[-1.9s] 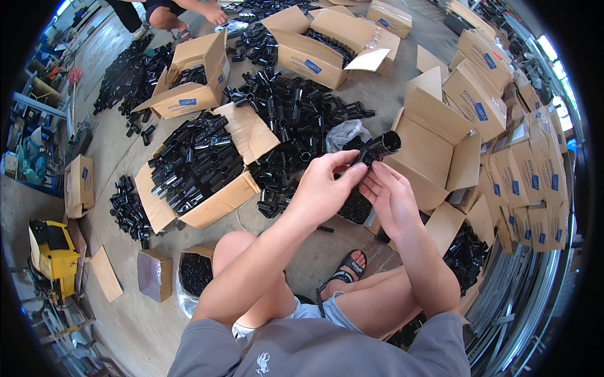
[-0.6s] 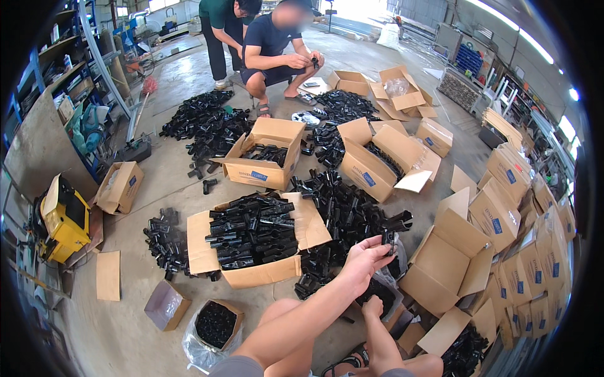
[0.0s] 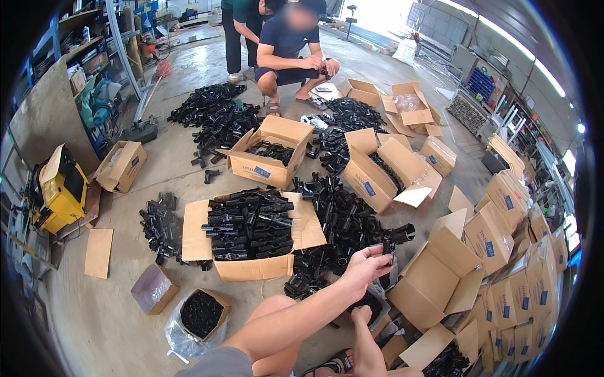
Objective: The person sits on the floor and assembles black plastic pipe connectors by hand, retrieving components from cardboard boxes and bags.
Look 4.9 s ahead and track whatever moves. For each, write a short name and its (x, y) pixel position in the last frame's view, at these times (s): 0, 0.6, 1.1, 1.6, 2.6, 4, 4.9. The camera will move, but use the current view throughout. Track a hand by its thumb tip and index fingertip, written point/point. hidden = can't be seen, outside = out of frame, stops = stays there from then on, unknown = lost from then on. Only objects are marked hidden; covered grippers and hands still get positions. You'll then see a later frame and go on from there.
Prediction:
black pipe connector: (394, 239) (402, 239) (403, 236) (402, 234) (406, 238) (407, 241) (418, 282)
left hand: (389, 254)/(386, 248) (392, 257)/(389, 247) (393, 253)/(387, 237) (392, 252)/(386, 235) (395, 255)/(390, 238) (398, 259)/(393, 241) (409, 287)/(410, 275)
right hand: (356, 309)/(358, 310) (401, 275)/(400, 270) (399, 245)/(401, 241) (399, 246)/(402, 240) (404, 249)/(404, 245) (406, 253)/(405, 250) (427, 288)/(422, 281)

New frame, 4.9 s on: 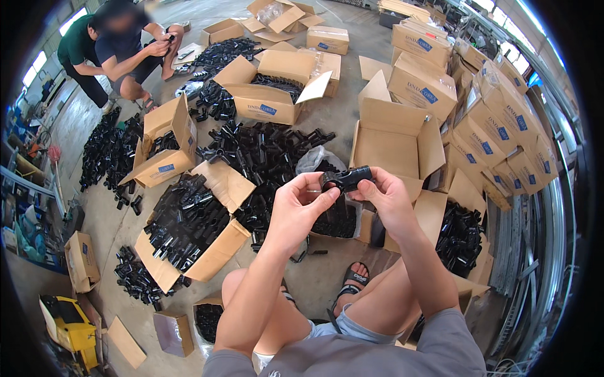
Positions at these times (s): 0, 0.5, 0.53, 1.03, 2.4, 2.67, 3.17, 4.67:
black pipe connector: (345, 178) (340, 179) (341, 180) (323, 197) hidden hidden hidden hidden
left hand: (335, 192)/(330, 177) (330, 190)/(325, 181) (333, 192)/(327, 181) (318, 196)/(316, 166) (327, 213)/(327, 206) (296, 236)/(297, 225) (285, 245)/(284, 231) (264, 205)/(267, 221)
right hand: (360, 180)/(353, 173) (363, 191)/(356, 187) (365, 190)/(360, 186) (405, 208)/(398, 204) (395, 300)/(407, 285) (399, 300)/(408, 288) (412, 292)/(412, 282) (414, 281)/(407, 280)

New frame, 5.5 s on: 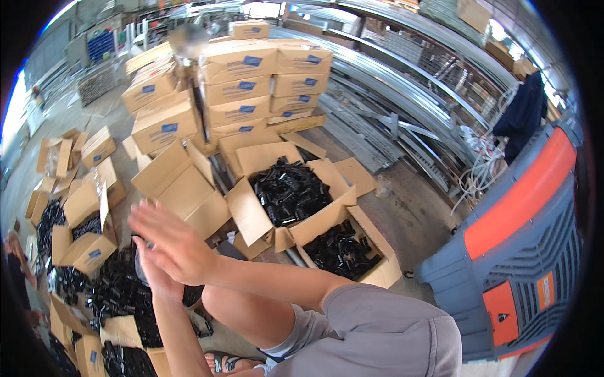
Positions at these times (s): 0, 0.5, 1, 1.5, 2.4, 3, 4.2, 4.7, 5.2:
black pipe connector half: hidden hidden hidden hidden (203, 337) (163, 335) (142, 308) (144, 309) (111, 294)
black pipe connector half: (207, 326) (207, 326) (207, 326) (207, 326) (207, 326) (201, 314) (140, 295) (140, 293) (124, 272)
left hand: (134, 238)/(156, 217) (157, 219)/(184, 213) (80, 293)/(79, 288) (123, 329)/(134, 340) (214, 343)/(210, 341) (153, 340)/(158, 333) (157, 313)/(149, 308) (154, 312)/(145, 309) (113, 290)/(107, 284)
right hand: (152, 252)/(139, 218) (185, 171)/(178, 141) (259, 278)/(254, 260) (237, 275)/(242, 278) (228, 294)/(229, 293) (215, 322)/(209, 323) (145, 304)/(141, 297) (144, 302)/(137, 294) (119, 272)/(120, 273)

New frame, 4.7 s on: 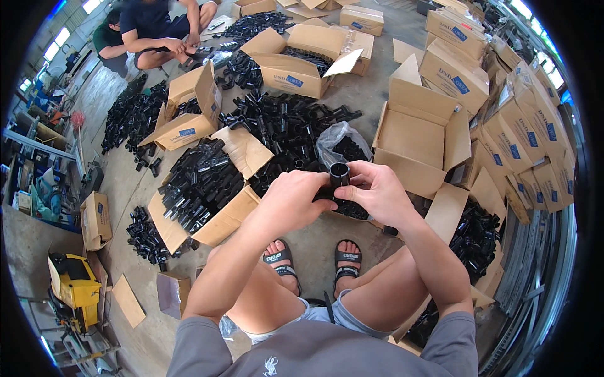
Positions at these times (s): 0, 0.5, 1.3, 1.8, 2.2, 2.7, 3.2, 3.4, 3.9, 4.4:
black pipe connector half: (326, 191) (319, 146) (273, 130) (266, 127) (258, 130) (285, 139) (299, 141) (305, 143) (311, 147) (335, 182)
black pipe connector half: (340, 175) (351, 146) (305, 130) (300, 125) (288, 119) (319, 137) (335, 146) (340, 147) (345, 151) (336, 160)
small black bolt: hidden hidden hidden (353, 136) (314, 154) (319, 158) hidden hidden hidden hidden
left hand: (332, 206)/(326, 191) (330, 149)/(324, 133) (289, 139)/(278, 120) (270, 124)/(275, 120) (254, 126)/(263, 124) (284, 137)/(292, 130) (308, 150)/(301, 126) (316, 156)/(308, 128) (323, 164)/(314, 132) (313, 151)/(321, 151)
right hand: (339, 191)/(337, 174) (356, 146)/(350, 142) (353, 153)/(352, 153) (357, 134)/(356, 134) (317, 162)/(316, 151) (332, 150)/(331, 144) (344, 162)/(343, 151) (347, 163)/(345, 153) (351, 165)/(346, 155) (342, 172)/(335, 166)

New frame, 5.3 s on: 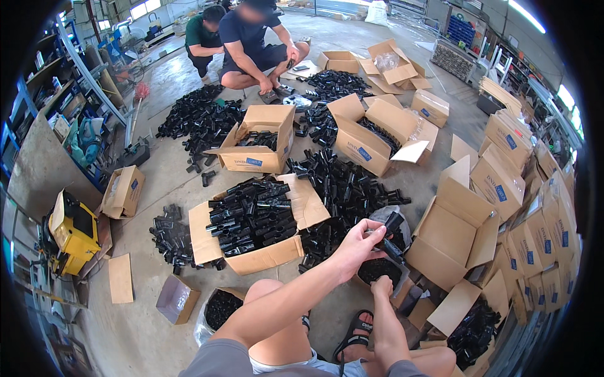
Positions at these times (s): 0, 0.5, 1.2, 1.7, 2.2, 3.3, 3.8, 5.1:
black pipe connector half: (390, 250) (389, 249) (386, 242) (381, 233) (374, 227) (383, 226) (383, 232) (360, 217)
black pipe connector half: (391, 226) (392, 224) (391, 219) (390, 214) (386, 212) (394, 215) (389, 215) (374, 234)
left hand: (384, 227)/(385, 229) (387, 230)/(384, 227) (383, 224)/(380, 219) (382, 223)/(378, 216) (378, 222)/(373, 214) (386, 226)/(381, 218) (383, 223)/(380, 209) (363, 227)/(362, 217)
right hand: (373, 283)/(378, 281) (374, 279)/(375, 276) (407, 241)/(407, 239) (392, 229)/(393, 223) (388, 227)/(389, 220) (391, 230)/(396, 223) (385, 241)/(389, 231) (410, 219)/(406, 221)

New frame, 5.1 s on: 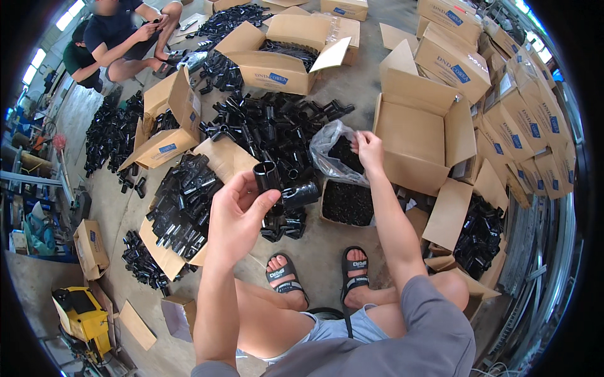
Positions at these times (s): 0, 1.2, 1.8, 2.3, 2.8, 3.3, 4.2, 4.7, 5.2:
black pipe connector half: (269, 181) (245, 162) (264, 171) (307, 193) (311, 223) (305, 207) (297, 204) (320, 223) (326, 218)
black pipe connector half: (299, 195) (277, 156) (308, 169) (332, 183) (317, 187) (291, 171) (285, 171) (303, 177) (316, 178)
small black bolt: (355, 138) (295, 170) (305, 189) hidden hidden hidden hidden hidden hidden
left hand: (277, 194)/(273, 179) (242, 162)/(253, 163) (267, 180)/(273, 169) (310, 211)/(298, 180) (302, 197)/(309, 189) (282, 183)/(286, 178) (276, 181)/(290, 182) (296, 192)/(288, 187) (309, 199)/(293, 187)
right hand: (357, 135)/(353, 138) (302, 178)/(305, 168) (313, 187)/(318, 177) (332, 193)/(326, 186) (316, 204)/(313, 190) (344, 196)/(349, 194) (343, 187)/(346, 184) (318, 196)/(318, 191) (324, 198)/(323, 191)

